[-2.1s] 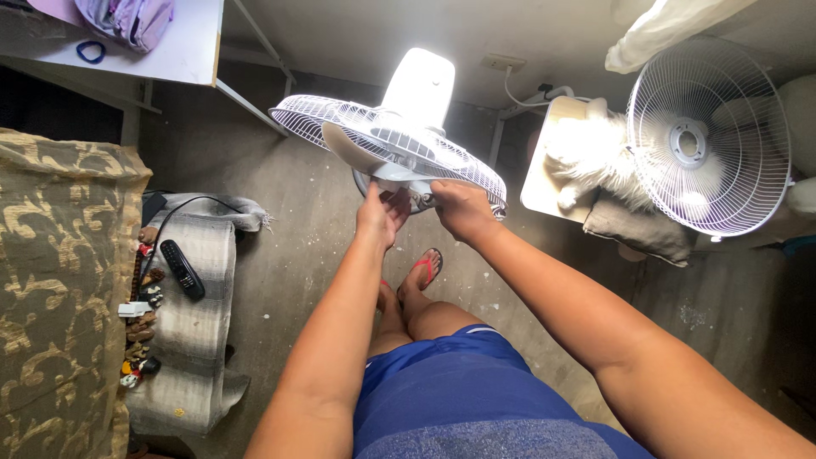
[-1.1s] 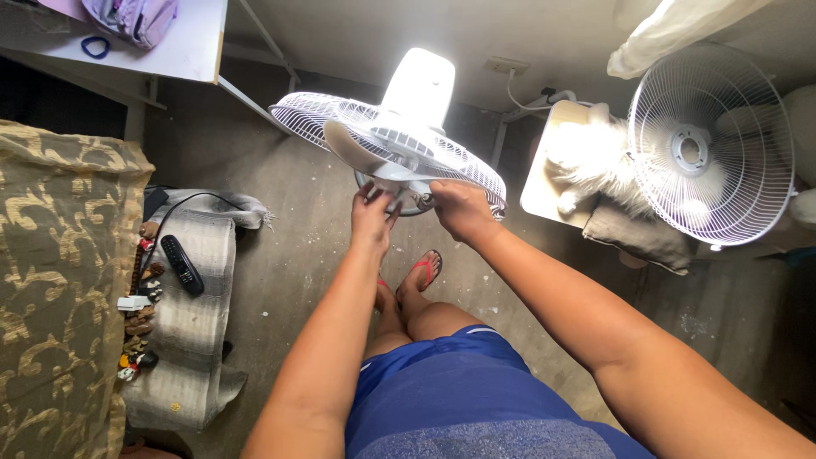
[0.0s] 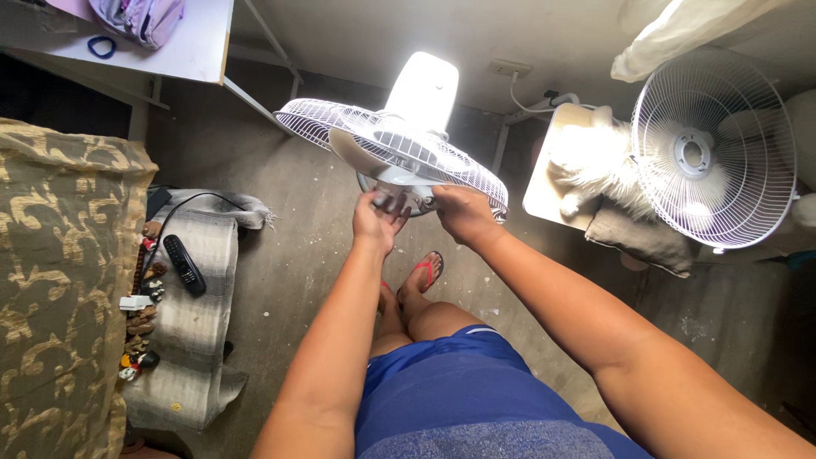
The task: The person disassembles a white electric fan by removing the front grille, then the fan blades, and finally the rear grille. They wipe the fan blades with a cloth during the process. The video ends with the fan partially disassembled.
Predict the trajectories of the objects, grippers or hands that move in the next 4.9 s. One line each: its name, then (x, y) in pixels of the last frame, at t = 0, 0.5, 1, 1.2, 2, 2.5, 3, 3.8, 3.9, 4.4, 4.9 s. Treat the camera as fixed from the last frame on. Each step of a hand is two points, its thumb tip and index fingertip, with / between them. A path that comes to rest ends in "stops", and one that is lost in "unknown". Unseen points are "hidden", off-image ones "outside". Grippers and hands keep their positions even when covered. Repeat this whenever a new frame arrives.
gray five-blade fan propeller: (399, 177) (399, 177) (397, 177) (396, 178) (386, 172) (384, 193) (384, 198) (348, 206) (334, 204) (316, 201) (328, 201)
small white round blade cap: (386, 201) (383, 202) (362, 200) (360, 198) (355, 193) (352, 189) (318, 176) (267, 156) (230, 123) (210, 86) (191, 49)
patterned cleaning cloth: (427, 203) (426, 205) (439, 228) (431, 220) (447, 236) (392, 238) (391, 241) (353, 252) (343, 252) (324, 246) (346, 248)
white stand fan with rear grille: (411, 131) (411, 131) (411, 131) (410, 131) (407, 135) (404, 147) (399, 151) (404, 132) stops
left hand: (378, 193)/(380, 189) (387, 207)/(375, 191) (379, 193)/(359, 178) (383, 202)/(352, 165) (379, 184)/(372, 154) (375, 191)/(370, 174) (362, 201)/(378, 175) (284, 166)/(285, 147) (251, 132)/(236, 107) (217, 69)/(202, 29) (250, 127)/(241, 99)
right hand: (440, 206)/(438, 198) (440, 208)/(439, 200) (433, 223)/(430, 188) (421, 218)/(421, 180) (393, 194)/(411, 183) (393, 203)/(408, 195) (391, 211)/(405, 198) (351, 221)/(368, 212) (339, 219)/(356, 209) (321, 216)/(340, 206) (340, 219)/(355, 208)

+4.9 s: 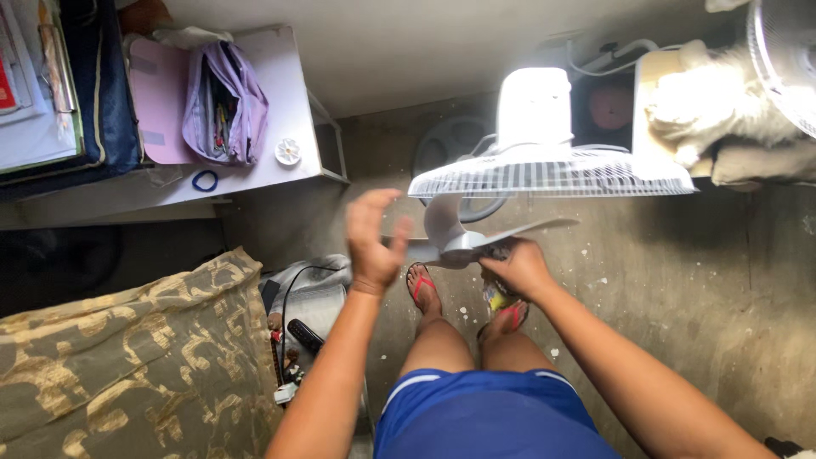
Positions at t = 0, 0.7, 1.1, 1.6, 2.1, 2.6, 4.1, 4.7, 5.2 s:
gray five-blade fan propeller: (459, 247) (549, 298) (606, 310) (661, 333) (631, 327) (633, 327) (610, 305) (629, 298) (658, 281)
patterned cleaning cloth: (497, 288) (686, 280) (627, 284) (696, 234) (725, 314) (691, 272) (799, 229) (752, 255) (690, 328)
left hand: (403, 215)/(384, 191) (552, 309)/(537, 294) (607, 323)/(597, 302) (650, 350)/(633, 322) (627, 333)/(618, 313) (631, 334)/(624, 312) (610, 318)/(600, 299) (625, 308)/(614, 292) (652, 287)/(640, 268)
right hand: (481, 261)/(488, 244) (708, 264)/(692, 255) (653, 291)/(668, 255) (728, 228)/(710, 218) (699, 307)/(679, 299) (751, 243)/(722, 261) outside/(798, 199) outside/(775, 234) (687, 315)/(681, 289)

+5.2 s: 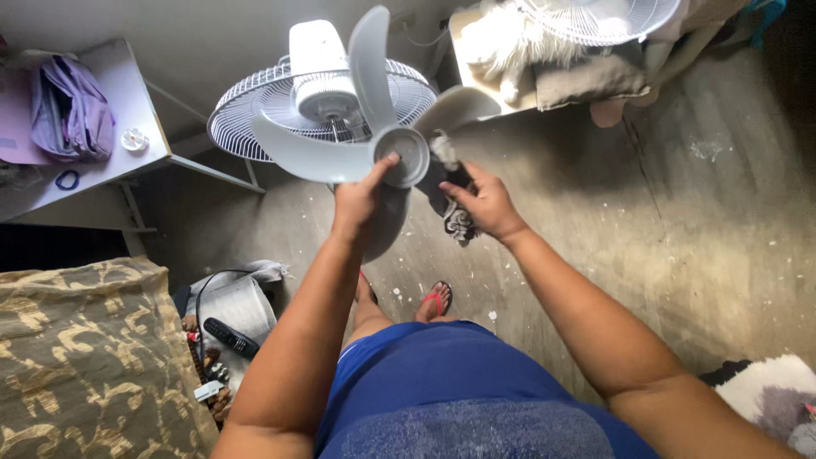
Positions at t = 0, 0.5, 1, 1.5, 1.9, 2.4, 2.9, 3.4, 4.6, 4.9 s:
gray five-blade fan propeller: (400, 156) (360, 130) (451, 125) (463, 166) (444, 169) (461, 160) (421, 68) (429, 51) outside outside
patterned cleaning cloth: (455, 198) (465, 248) (464, 210) (509, 241) (510, 212) (488, 217) (490, 209) (439, 115) (566, 52) (638, 22)
left hand: (389, 158)/(389, 150) (360, 144)/(363, 134) (445, 171)/(448, 172) (458, 176)/(438, 178) (438, 172)/(439, 172) (453, 157)/(456, 159) (405, 71)/(422, 83) (408, 59)/(431, 80) (542, 5)/(540, 5) outside
right hand: (443, 184)/(442, 167) (479, 216)/(453, 225) (476, 169)/(474, 159) (513, 189)/(505, 176) (522, 203)/(517, 190) (489, 187)/(492, 165) (515, 185)/(494, 174) (423, 141)/(421, 130) (552, 55)/(545, 54) (617, 16)/(604, 26)

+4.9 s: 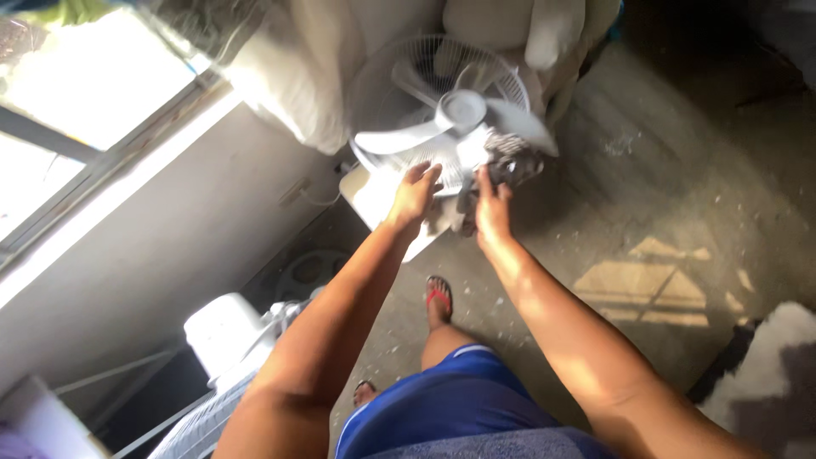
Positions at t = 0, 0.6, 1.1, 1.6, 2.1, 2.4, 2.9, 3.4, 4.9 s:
gray five-blade fan propeller: (462, 112) (437, 111) (439, 139) stops
patterned cleaning cloth: (504, 166) (467, 144) (429, 284) (337, 363) (283, 382) (280, 382) (280, 382) (348, 359) (276, 380)
white stand fan with rear grille: (249, 370) (249, 370) (249, 370) (249, 370) (238, 373) (238, 370) (234, 372) (239, 375) (212, 401)
white grille lock nut: (259, 397) (259, 397) (259, 397) (259, 397) hidden hidden hidden hidden (266, 367)
left hand: (438, 169)/(429, 164) (443, 156)/(438, 158) (423, 248)/(414, 233) (283, 438)/(280, 430) (179, 448)/(161, 434) (183, 440)/(178, 425) (174, 442)/(170, 427) (255, 418)/(253, 411) (268, 363)/(273, 363)
right hand: (483, 170)/(476, 173) (464, 153)/(478, 158) (429, 255)/(410, 271) (342, 349)/(326, 356) (279, 358)/(273, 352) (267, 360)/(267, 345) (261, 361)/(263, 340) (342, 357)/(347, 348) (281, 385)/(276, 370)

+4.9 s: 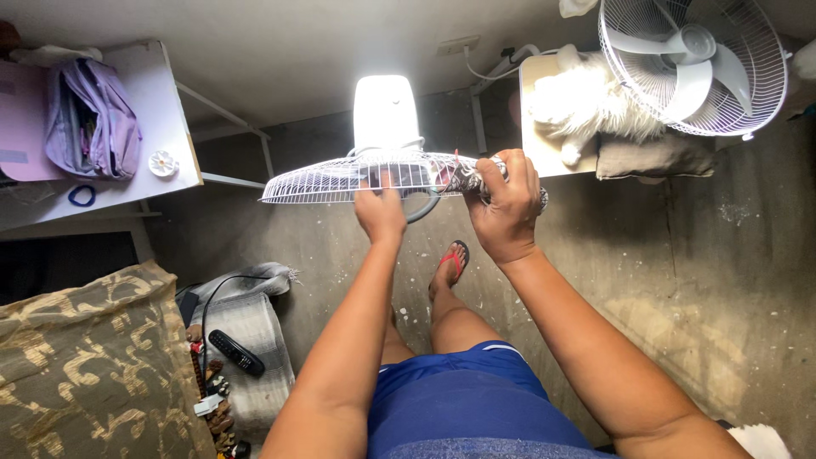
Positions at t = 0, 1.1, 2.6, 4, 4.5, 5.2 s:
left hand: (384, 178)/(381, 182) (408, 180)/(378, 183) (388, 176)/(392, 180) (379, 186)/(395, 193) (403, 177)/(373, 175) (394, 175)/(390, 178)

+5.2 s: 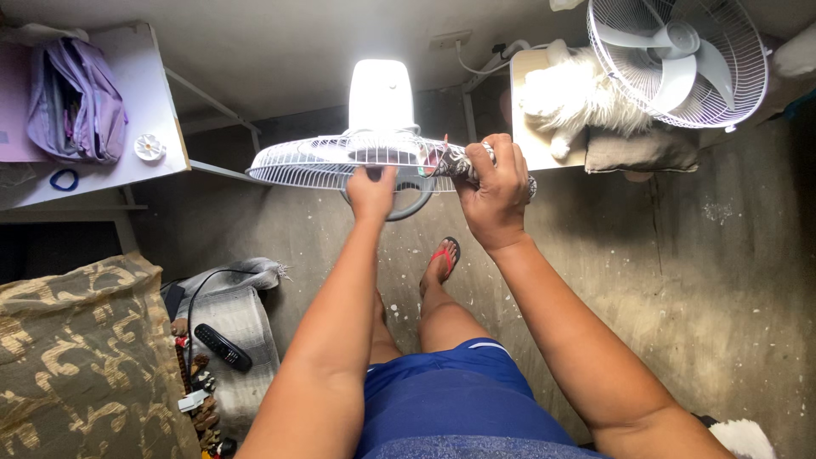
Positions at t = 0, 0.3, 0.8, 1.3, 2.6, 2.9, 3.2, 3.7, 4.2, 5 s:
left hand: (385, 161)/(381, 165) (365, 164)/(375, 170) (392, 161)/(366, 163) (360, 174)/(380, 176) (363, 171)/(380, 173) (394, 165)/(368, 166) (377, 159)/(393, 166) (372, 164)/(398, 174) (390, 163)/(380, 165) (377, 168)/(387, 173)
right hand: (450, 172)/(466, 155) (448, 176)/(461, 157) (452, 173)/(465, 145) (454, 166)/(446, 144) stops

